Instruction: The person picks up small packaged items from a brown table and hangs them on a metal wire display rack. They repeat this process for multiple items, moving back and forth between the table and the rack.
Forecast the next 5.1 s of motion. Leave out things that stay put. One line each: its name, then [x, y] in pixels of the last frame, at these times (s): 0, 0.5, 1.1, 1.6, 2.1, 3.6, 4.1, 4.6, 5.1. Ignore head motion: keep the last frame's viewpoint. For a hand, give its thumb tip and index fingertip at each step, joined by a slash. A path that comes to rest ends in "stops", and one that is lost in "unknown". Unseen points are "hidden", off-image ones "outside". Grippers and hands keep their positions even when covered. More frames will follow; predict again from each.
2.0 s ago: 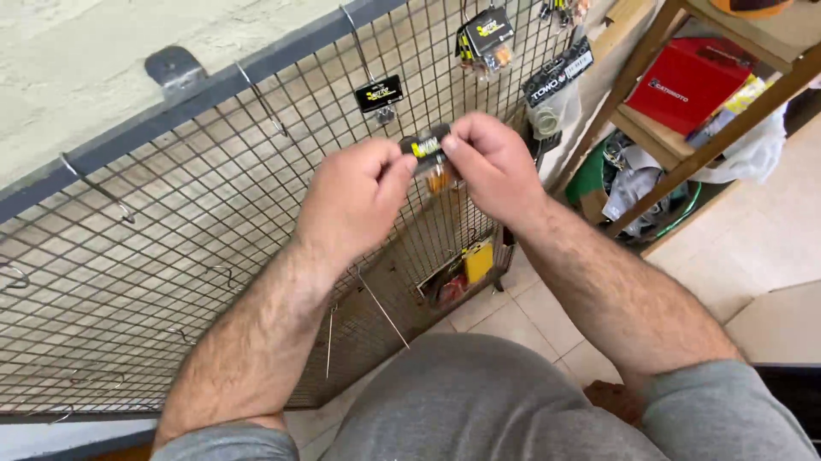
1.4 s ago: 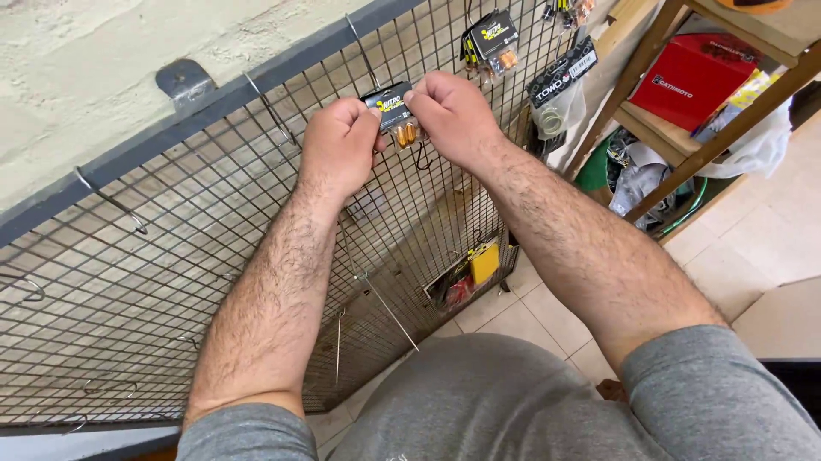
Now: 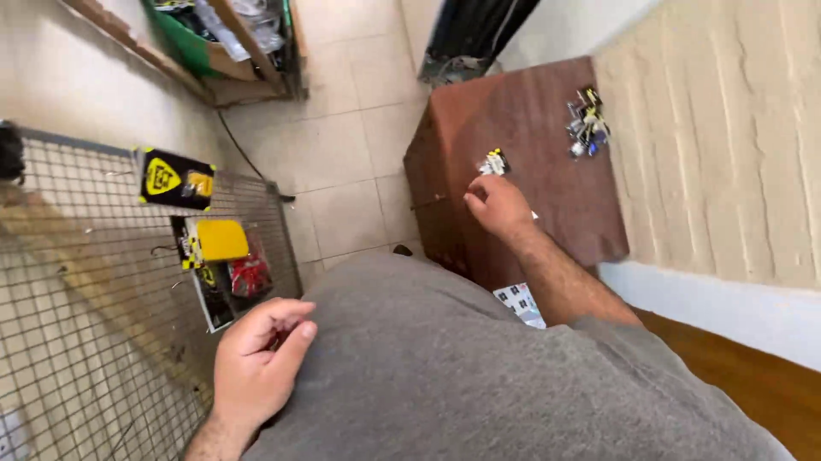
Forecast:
clear bulb pack with barcode: [494, 164] [491, 160] [343, 309] outside outside hidden hidden hidden hidden
orange bulb pack with barcode: hidden [519, 219] [519, 219] [519, 219] [519, 219] [519, 219] [527, 212] [492, 188] [274, 211]
left hand: [309, 325]/[310, 311] [381, 287]/[381, 273] [306, 349]/[294, 322] outside outside [158, 446]/[165, 435] [283, 342]/[288, 338] [328, 254]/[330, 248] [249, 226]/[243, 205]
right hand: [469, 196]/[471, 190] [490, 168]/[504, 168] [355, 298]/[356, 298] outside outside [283, 308]/[287, 308] [527, 223]/[539, 212] [496, 177]/[505, 180] [277, 198]/[287, 189]

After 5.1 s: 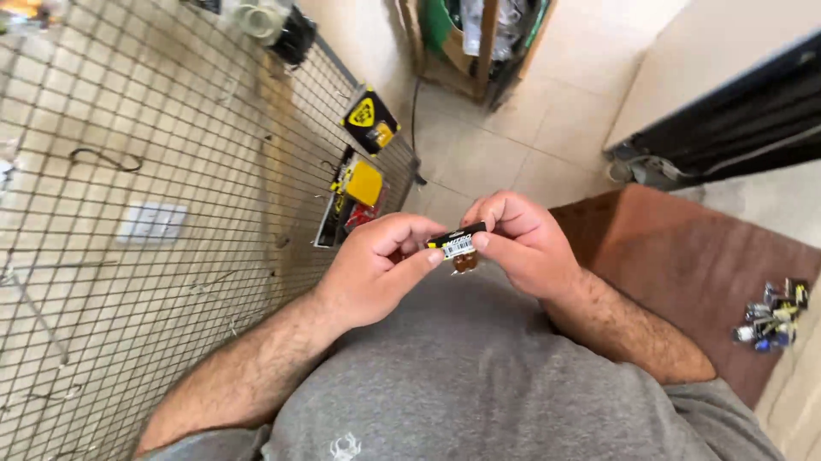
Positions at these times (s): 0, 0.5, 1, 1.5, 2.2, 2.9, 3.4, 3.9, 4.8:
orange bulb pack with barcode: [459, 248] [149, 315] outside outside outside outside stops
left hand: [439, 252]/[444, 232] [101, 345]/[119, 345] outside outside outside outside outside [389, 291]/[386, 286] [546, 307]/[548, 301]
right hand: [473, 244]/[484, 240] [165, 279]/[192, 288] outside outside outside outside [52, 230]/outside [508, 253]/[508, 252] [762, 287]/[799, 282]

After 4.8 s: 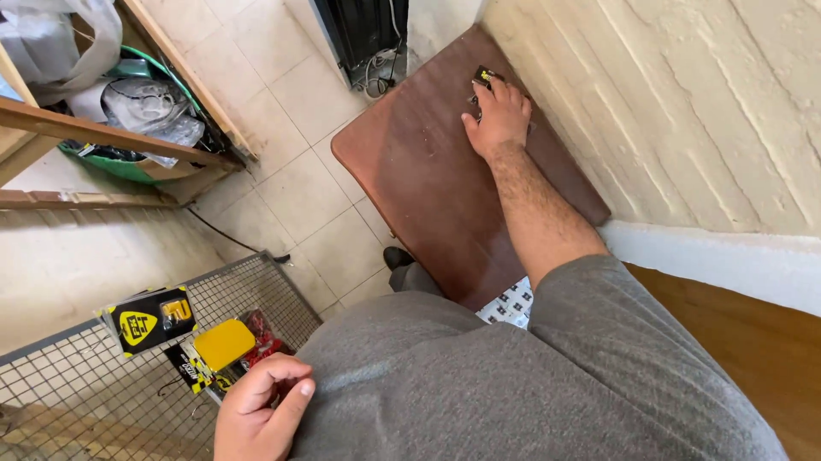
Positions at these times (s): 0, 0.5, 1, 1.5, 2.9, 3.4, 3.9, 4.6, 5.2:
red bulb pack: hidden [425, 204] [421, 199] [384, 190] outside outside outside stops
blue bulb pack with barcode: hidden hidden hidden hidden hidden hidden hidden [463, 215] [491, 192]
left hand: [310, 383]/[308, 374] [269, 426]/[268, 415] [253, 442]/[252, 432] outside/[212, 455] outside outside outside [236, 440]/[237, 439] [259, 422]/[259, 417]
right hand: [466, 115]/[476, 86] [428, 233]/[440, 190] [420, 213]/[435, 188] [395, 192]/[402, 174] outside outside outside [463, 223]/[471, 205] [485, 213]/[493, 194]

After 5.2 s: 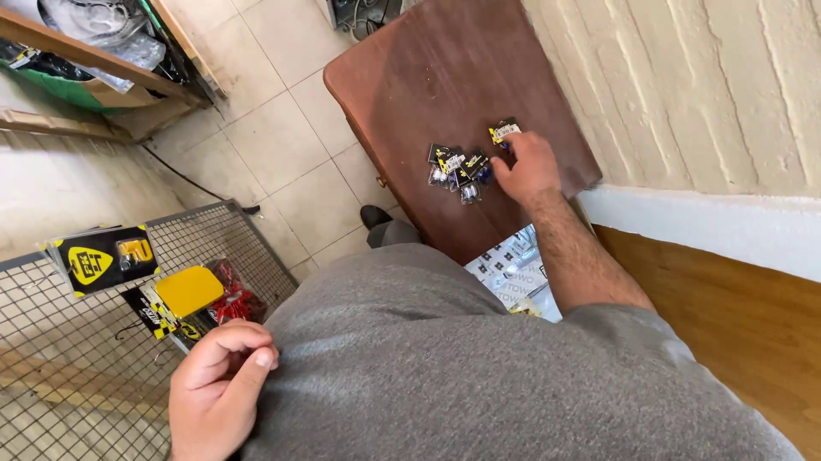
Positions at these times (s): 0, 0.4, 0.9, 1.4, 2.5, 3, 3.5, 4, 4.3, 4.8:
blue bulb pack with barcode: [505, 136] [485, 136] stops
blue bulb pack with black header: [476, 168] [471, 171] outside outside outside stops
silver bulb pack: [468, 191] [468, 191] [468, 191] [468, 191] [468, 191] [468, 191] [448, 181] [370, 256] [253, 356] outside
left hand: [267, 351]/[268, 345] [244, 386]/[243, 382] outside outside outside [184, 451]/[180, 440] [321, 319]/[323, 311] [336, 280]/[331, 250] [192, 366]/[211, 372] outside
right hand: [495, 159]/[504, 140] [475, 177]/[491, 176] outside outside outside [357, 242]/[364, 241] [441, 191]/[461, 170] [372, 249]/[374, 249] [221, 362]/[253, 360] outside

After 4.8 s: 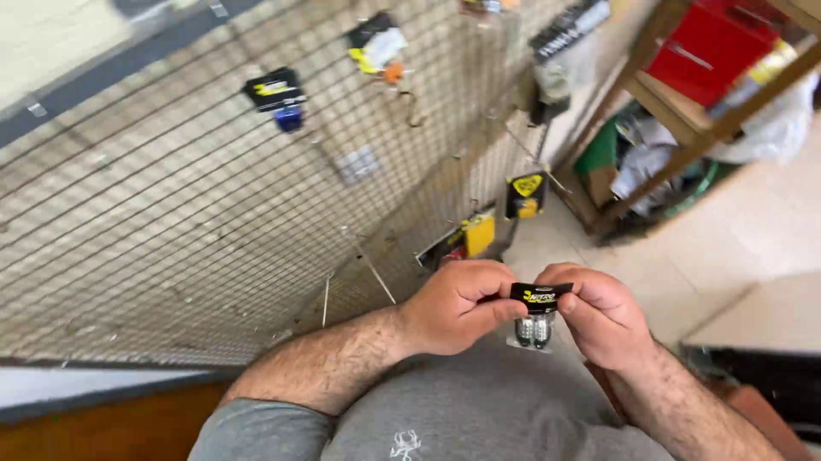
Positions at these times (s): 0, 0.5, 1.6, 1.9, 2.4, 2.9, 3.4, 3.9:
silver bulb pack: [536, 314] [279, 105] stops
blue bulb pack with barcode: hidden hidden hidden hidden outside outside [720, 440] [518, 310]
left hand: [526, 301]/[509, 312] [252, 97]/[269, 126] [256, 163]/[236, 153] [554, 344]/[553, 327] [663, 437]/[672, 433] outside/[683, 460] [694, 414]/[708, 400] [501, 303]/[480, 312]
right hand: [561, 296]/[545, 308] [298, 75]/[305, 101] [390, 184]/[390, 197] [562, 307]/[561, 313] outside outside [739, 451]/[731, 460] [535, 309]/[529, 321]

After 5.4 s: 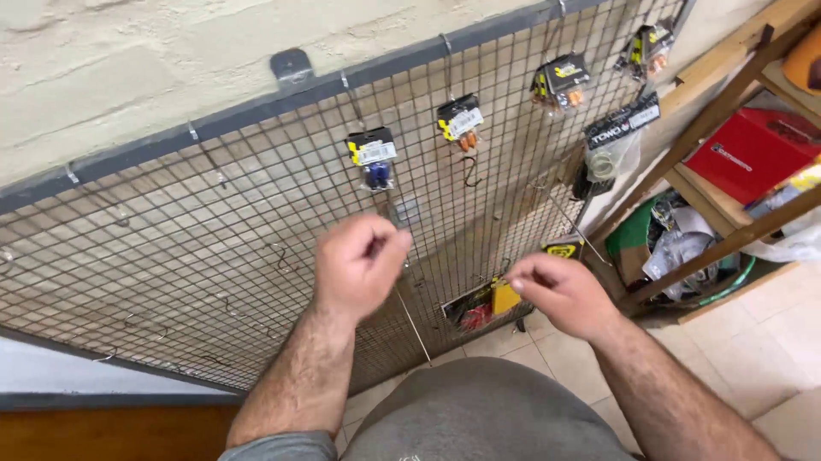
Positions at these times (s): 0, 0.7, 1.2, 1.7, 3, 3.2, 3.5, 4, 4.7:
silver bulb pack: hidden outside outside [728, 450] [367, 142] [364, 143] [366, 149] [381, 151] hidden
left hand: [406, 234]/[401, 249] [677, 459]/[666, 455] outside [709, 450]/[715, 438] [352, 134]/[364, 144] [349, 131]/[358, 142] [351, 143]/[358, 155] [373, 203]/[371, 207] [648, 442]/[643, 443]
right hand: [515, 282]/[508, 283] outside outside [726, 458]/[722, 452] [391, 128]/[391, 144] [388, 132]/[388, 145] [389, 134]/[390, 149] [472, 236]/[469, 254] outside

